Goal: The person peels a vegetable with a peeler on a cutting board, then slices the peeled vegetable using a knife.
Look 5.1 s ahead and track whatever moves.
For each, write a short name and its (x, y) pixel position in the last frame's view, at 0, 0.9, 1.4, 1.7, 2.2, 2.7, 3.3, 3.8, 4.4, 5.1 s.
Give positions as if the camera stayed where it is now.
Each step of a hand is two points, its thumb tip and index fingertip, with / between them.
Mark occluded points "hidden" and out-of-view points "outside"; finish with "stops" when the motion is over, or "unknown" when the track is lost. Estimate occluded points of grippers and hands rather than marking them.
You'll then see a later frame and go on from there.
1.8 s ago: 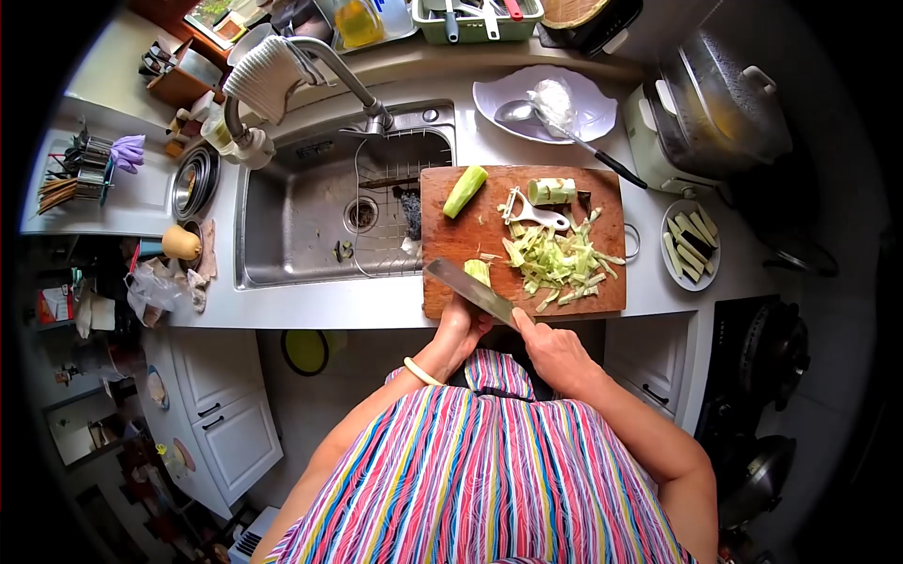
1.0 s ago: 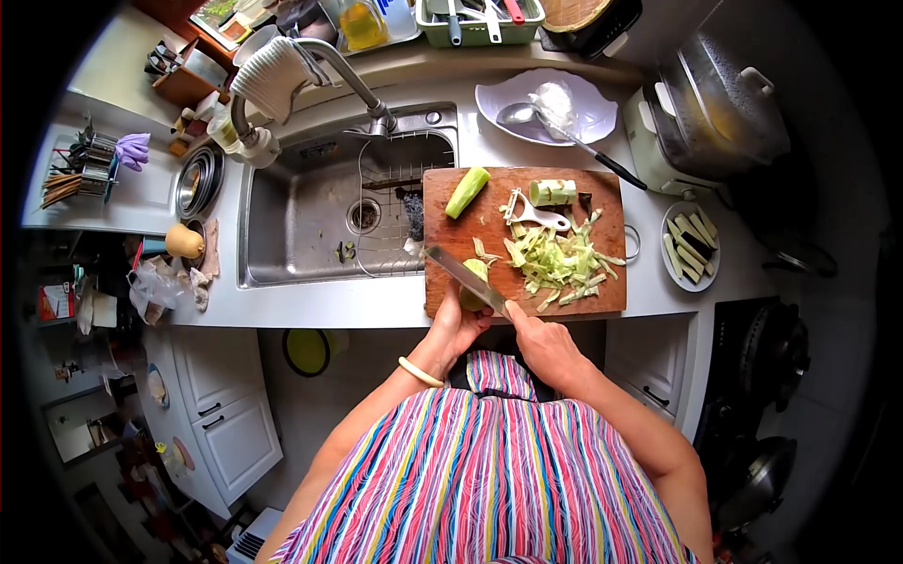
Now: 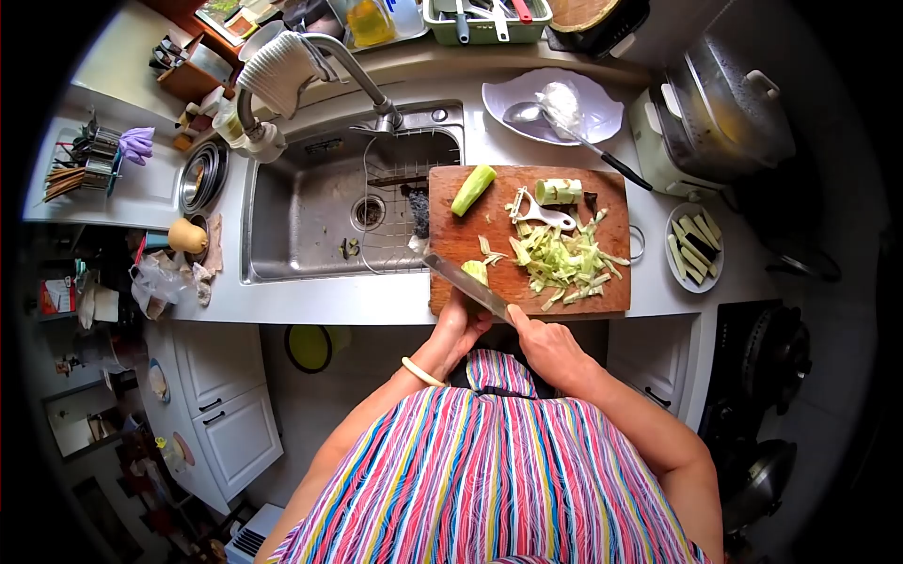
steel cleaver knife: (468, 285) (455, 273) (453, 272) (458, 258) (458, 294) (448, 265) (457, 294) (446, 284) (452, 278) (460, 268)
green celtuce stem piece: (474, 279) (467, 284) (464, 288) (467, 290) (464, 280) (461, 290) (458, 276) (454, 270) (465, 295) (476, 298)
left hand: (463, 278)/(484, 290) (445, 276)/(476, 282) (446, 279)/(473, 283) (449, 285)/(475, 290) (449, 276)/(470, 281) (444, 274)/(464, 283) (446, 276)/(466, 277) (444, 274)/(464, 279) (449, 281)/(473, 291) (461, 289)/(481, 298)
right hand: (528, 337)/(519, 309) (514, 322)/(502, 296) (512, 317)/(506, 301) (506, 297)/(503, 285) (521, 342)/(510, 313) (493, 302)/(491, 282) (518, 339)/(509, 311) (510, 329)/(500, 299) (510, 318)/(502, 290) (511, 304)/(506, 280)

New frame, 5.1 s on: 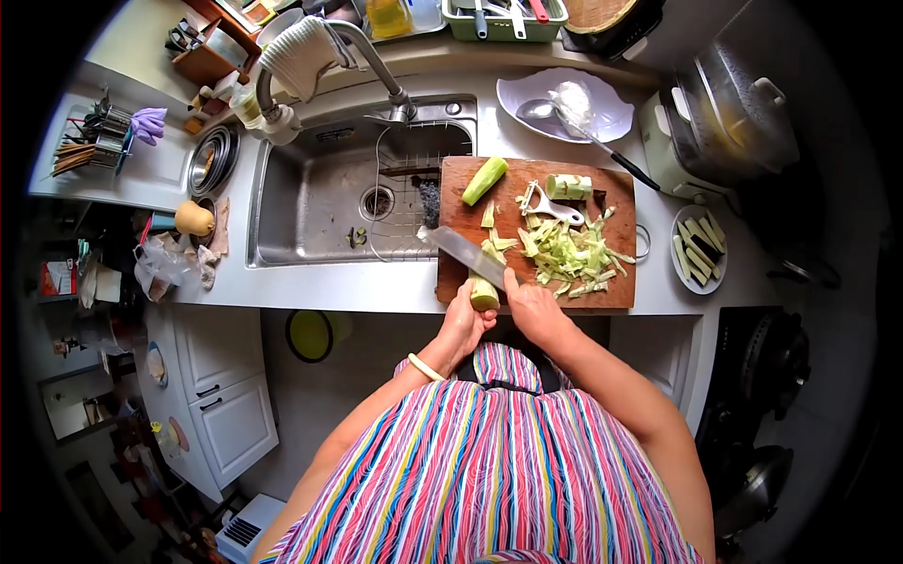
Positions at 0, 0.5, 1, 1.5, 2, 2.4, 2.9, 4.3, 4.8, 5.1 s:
steel cleaver knife: (470, 257) (466, 284) (454, 257) (444, 280) (438, 257) (437, 268) (542, 252) (466, 276) (470, 260) (465, 280)
green celtuce stem piece: (484, 288) (466, 265) (464, 279) (447, 261) (450, 280) (444, 275) (448, 277) (473, 266) (485, 290) (477, 267)
left hand: (470, 278)/(489, 288) (455, 267)/(472, 270) (448, 268)/(469, 274) (437, 266)/(450, 267) (435, 270)/(456, 274) (431, 276)/(451, 280) (430, 278)/(454, 280) (469, 274)/(481, 281) stops
right hand: (519, 295)/(515, 271) (525, 332)/(517, 300) (506, 298)/(499, 277) (506, 323)/(495, 292) (490, 292)/(485, 272) (493, 314)/(486, 289) (548, 300)/(550, 295) (528, 318)/(515, 289) (526, 302)/(519, 276) (528, 319)/(518, 291)

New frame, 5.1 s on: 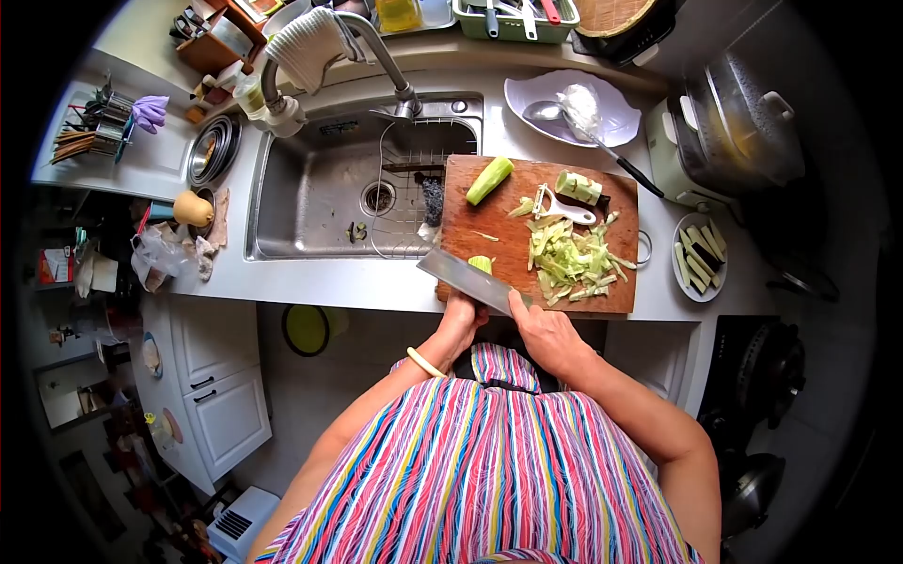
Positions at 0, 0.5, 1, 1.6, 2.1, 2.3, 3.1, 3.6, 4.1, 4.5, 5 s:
steel cleaver knife: (467, 281) (464, 284) (479, 248) (543, 265) (509, 263) (507, 264) (490, 273) (479, 260) (474, 268) (481, 250) (465, 260)
left hand: (473, 278)/(483, 284) (452, 272)/(474, 273) (454, 271)/(474, 279) (479, 250)/(456, 224) (482, 273)/(467, 273) (462, 259)/(479, 269) (474, 256)/(493, 263) (470, 266)/(488, 275) (471, 261)/(488, 267) (471, 268)/(486, 277) (463, 258)/(485, 265)
right hand: (529, 322)/(520, 293) (525, 330)/(514, 297) (523, 293)/(516, 271) (556, 311)/(559, 290) (540, 318)/(540, 293) (541, 317)/(539, 291) (544, 328)/(535, 294) (531, 311)/(524, 280) (528, 324)/(519, 287) (525, 294)/(521, 273) (518, 311)/(510, 277)

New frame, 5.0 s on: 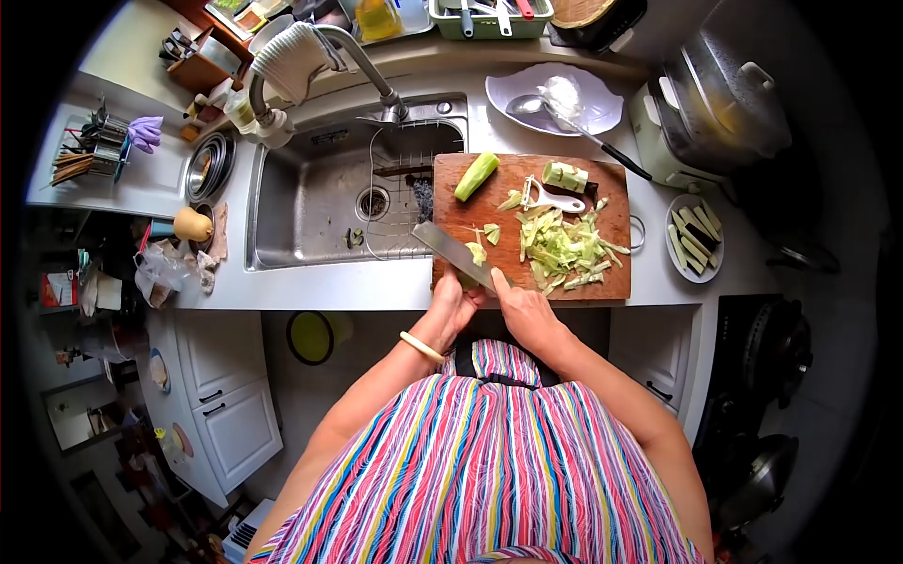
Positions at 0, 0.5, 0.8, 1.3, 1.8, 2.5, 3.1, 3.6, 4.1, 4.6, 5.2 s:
steel cleaver knife: (456, 254) (452, 236) (460, 255) (465, 287) (466, 274) (460, 277) (462, 242) (460, 266) (459, 258) (454, 259) (459, 271)
green celtuce stem piece: (471, 268) (468, 273) (467, 278) (471, 264) (471, 257) (473, 258) (476, 276) (468, 254) (475, 251) (467, 250) (468, 253)
right hand: (511, 301)/(501, 268) (497, 272)/(492, 252) (517, 298)/(505, 267) (530, 331)/(514, 298) (527, 322)/(515, 286) (524, 321)/(512, 287) (511, 283)/(507, 257) (520, 315)/(507, 281) (518, 305)/(509, 272) (515, 306)/(502, 270) (522, 314)/(508, 278)

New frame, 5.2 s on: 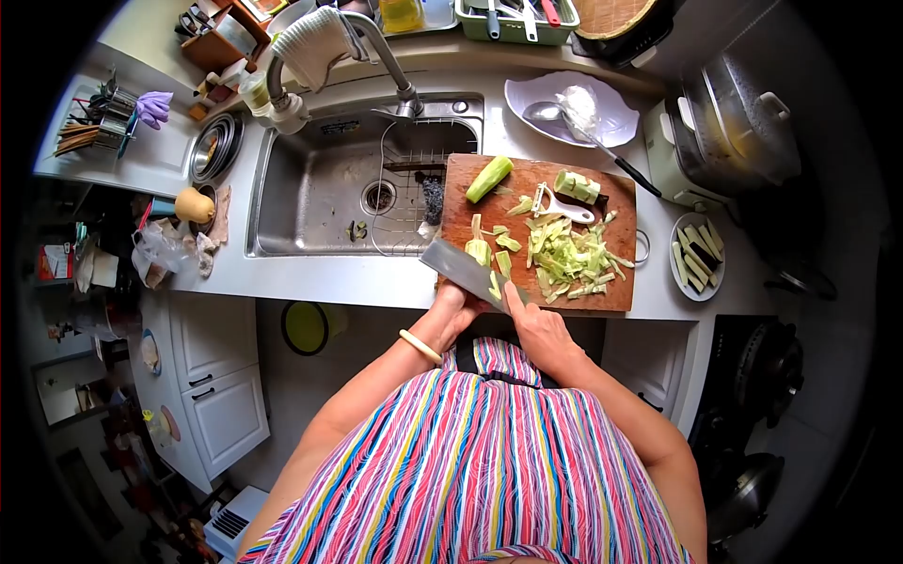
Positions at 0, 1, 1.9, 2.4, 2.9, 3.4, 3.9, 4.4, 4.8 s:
steel cleaver knife: (467, 274) (465, 268) (470, 244) (472, 281) (464, 258) (458, 255) (459, 278) (471, 283) (462, 263)
green celtuce stem piece: (477, 255) (478, 254) (480, 277) (472, 257) (469, 267) (466, 278) (471, 259) (477, 261) (473, 272)
left hand: (472, 261)/(485, 266) (475, 258)/(487, 260) (468, 267)/(486, 275) (460, 259)/(479, 263) (469, 265)/(487, 270) (454, 260)/(473, 268) (461, 268)/(477, 275) (471, 274)/(482, 276) (470, 282)/(483, 285)
right hand: (527, 320)/(516, 284) (526, 319)/(516, 279) (519, 288)/(510, 257) (535, 333)/(522, 295) (521, 305)/(513, 269) (506, 296)/(503, 271) (520, 319)/(507, 284) (531, 331)/(522, 294) (519, 313)/(514, 279)

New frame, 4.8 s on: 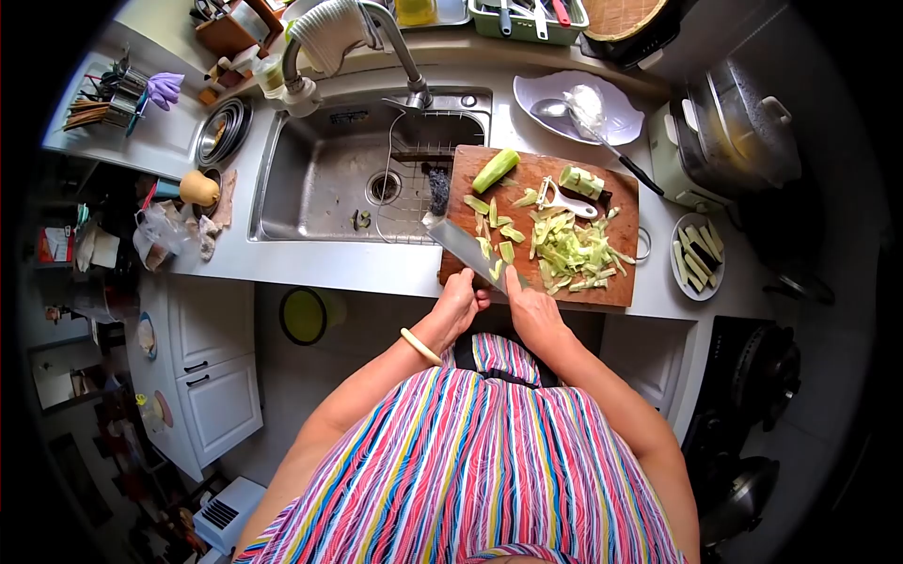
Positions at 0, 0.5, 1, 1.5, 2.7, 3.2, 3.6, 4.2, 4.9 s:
steel cleaver knife: (467, 251) (461, 244) (466, 272) (476, 273) (474, 282) (463, 247) (516, 224) (528, 246) (484, 269)
green celtuce stem piece: (477, 260) (472, 273) (465, 249) (476, 254) (474, 259) (478, 280) (456, 264) (468, 264) (478, 247)
left hand: (474, 270)/(486, 274) (468, 262)/(477, 270) (461, 262)/(473, 267) (469, 268)/(481, 276) (469, 268)/(480, 275) (471, 272)/(485, 283) (455, 272)/(455, 273) (468, 280)/(453, 262) (469, 254)/(482, 266)
right hand: (522, 302)/(517, 268) (509, 288)/(508, 261) (525, 317)/(515, 282) (531, 321)/(523, 286) (533, 327)/(523, 292) (512, 286)/(508, 259) (536, 273)/(534, 258) (539, 294)/(538, 280) (538, 322)/(522, 287)

